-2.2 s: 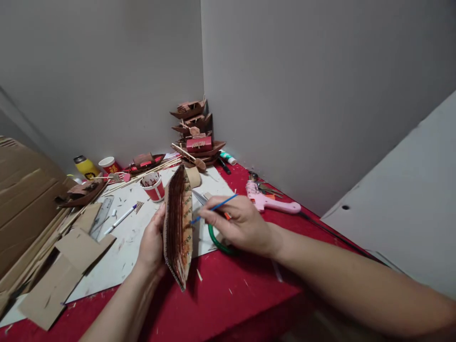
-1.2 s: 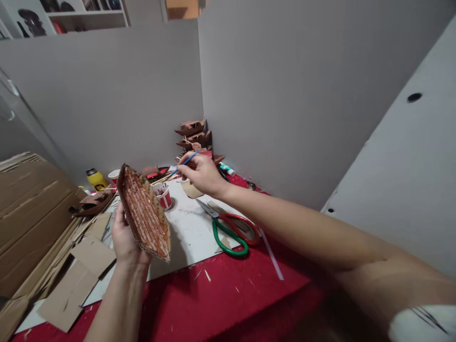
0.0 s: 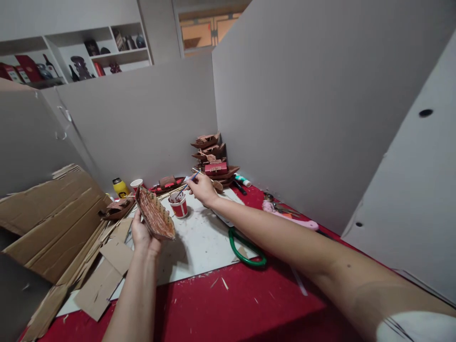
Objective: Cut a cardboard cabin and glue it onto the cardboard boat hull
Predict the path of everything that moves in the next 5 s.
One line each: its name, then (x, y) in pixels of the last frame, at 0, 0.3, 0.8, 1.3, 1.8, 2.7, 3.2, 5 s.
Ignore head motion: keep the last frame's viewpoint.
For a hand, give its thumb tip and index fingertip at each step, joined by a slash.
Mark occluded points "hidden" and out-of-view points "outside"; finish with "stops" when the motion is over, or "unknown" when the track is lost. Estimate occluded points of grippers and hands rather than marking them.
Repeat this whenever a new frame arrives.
brown painted cardboard boat hull: (155, 214) (162, 215) (191, 230) (194, 228) (195, 232) (203, 249) (209, 250) hidden
blue paintbrush: (187, 184) (201, 183) (230, 181) (228, 213) (232, 220) (247, 190) (242, 196) (237, 210)
left hand: (144, 207)/(153, 200) (152, 205)/(161, 201) (185, 210)/(194, 205) (184, 211)/(193, 207) (188, 213)/(198, 208) (200, 221)/(208, 216) (197, 218)/(211, 217) unknown
right hand: (182, 180)/(184, 179) (196, 177)/(198, 184) (223, 180)/(225, 183) (222, 214)/(223, 218) (226, 223)/(227, 230) (241, 191)/(239, 193) (238, 197)/(234, 201) (231, 213)/(226, 214)

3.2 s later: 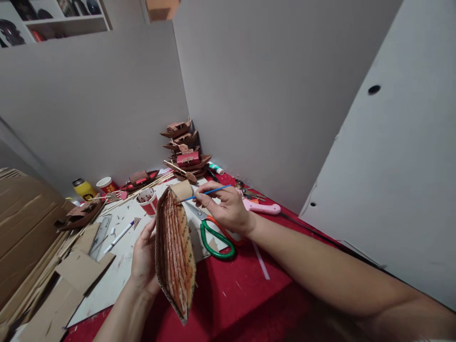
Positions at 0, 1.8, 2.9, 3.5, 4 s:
brown painted cardboard boat hull: (175, 254) hidden (163, 275) (158, 251) (154, 243)
blue paintbrush: (203, 194) (197, 211) (208, 196) (202, 204) (196, 220)
right hand: (198, 195)/(195, 200) (191, 215)/(185, 216) (198, 202)/(195, 205) (196, 207)/(192, 211) (190, 228)/(187, 232)

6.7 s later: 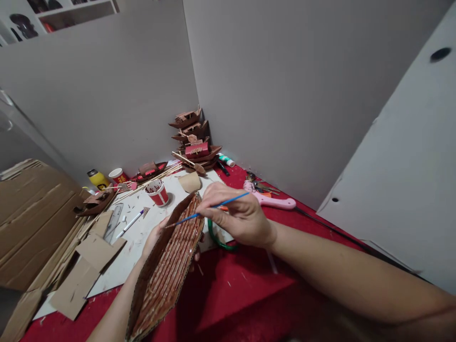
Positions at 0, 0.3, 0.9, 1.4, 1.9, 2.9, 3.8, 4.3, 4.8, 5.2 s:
brown painted cardboard boat hull: (165, 268) (165, 268) (165, 258) (165, 256) (166, 257) (166, 242) (141, 227) (139, 224) (142, 227) (145, 230)
blue paintbrush: (208, 210) (216, 188) (217, 189) (218, 187) (209, 202) (202, 213) (207, 242) (204, 231) (204, 219) (203, 223)
left hand: (180, 215)/(193, 216) (181, 217)/(196, 223) (179, 218)/(194, 217) (172, 211)/(194, 212) (170, 209)/(191, 211) (147, 204)/(162, 196) (106, 203)/(130, 195) (103, 205)/(116, 196) unknown
right hand: (200, 214)/(198, 218) (206, 193)/(206, 198) (206, 194)/(202, 198) (209, 190)/(206, 192) (204, 199)/(201, 202) (197, 214)/(194, 219) (198, 249)/(195, 254) (197, 238)/(193, 241) (197, 224)/(191, 225) (197, 230)/(192, 233)

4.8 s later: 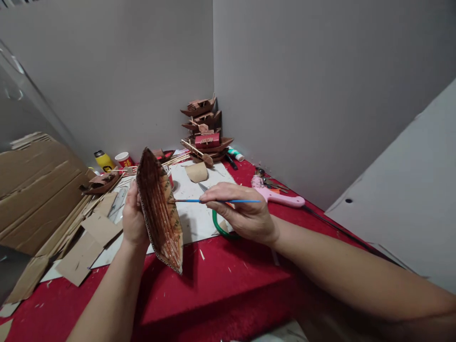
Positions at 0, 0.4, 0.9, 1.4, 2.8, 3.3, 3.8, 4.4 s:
brown painted cardboard boat hull: (149, 207) (152, 209) (164, 223) hidden (173, 182) (177, 195) (161, 183) (166, 227)
blue paintbrush: (216, 201) (216, 205) (207, 219) (209, 210) (207, 156) (203, 158) (227, 148) (223, 163)
right hand: (208, 206)/(203, 205) (209, 210)/(203, 214) (202, 219)/(196, 224) (205, 210)/(199, 212) (214, 208)/(208, 153) (223, 215)/(214, 160) (220, 169)/(218, 144) (219, 162)/(212, 159)

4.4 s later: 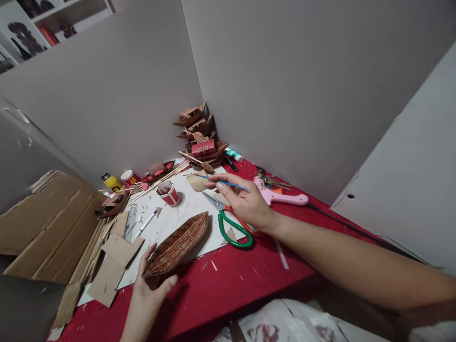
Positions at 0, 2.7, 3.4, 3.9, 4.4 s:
brown painted cardboard boat hull: (178, 245) (182, 258) (183, 255) (191, 269) (196, 272)
blue paintbrush: (219, 181) (158, 176) stops
left hand: (175, 270)/(158, 246) (165, 301)/(159, 277) (175, 285)/(160, 262) (172, 286)/(175, 262) (184, 218)/(187, 220)
right hand: (215, 184)/(209, 180) (197, 204)/(200, 208) (205, 217)/(203, 219) (206, 222)/(204, 223) (196, 218)/(191, 220)

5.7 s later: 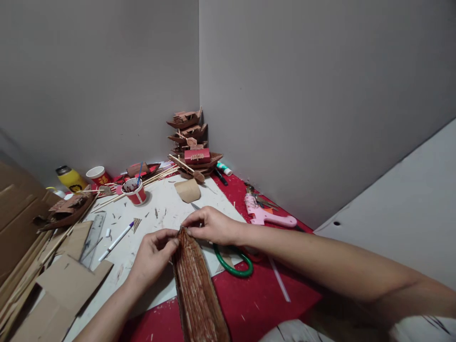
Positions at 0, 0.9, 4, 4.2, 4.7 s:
brown painted cardboard boat hull: (198, 294) (195, 276) (180, 290) (182, 290) (163, 243)
left hand: (181, 238)/(185, 236) (194, 259)/(192, 233) (182, 243)/(199, 243) (181, 243)/(203, 251) (139, 220)/(153, 212)
right hand: (188, 232)/(179, 232) (209, 205)/(196, 186) (189, 197)/(180, 226) (189, 199)/(180, 227) (189, 226)/(184, 216)

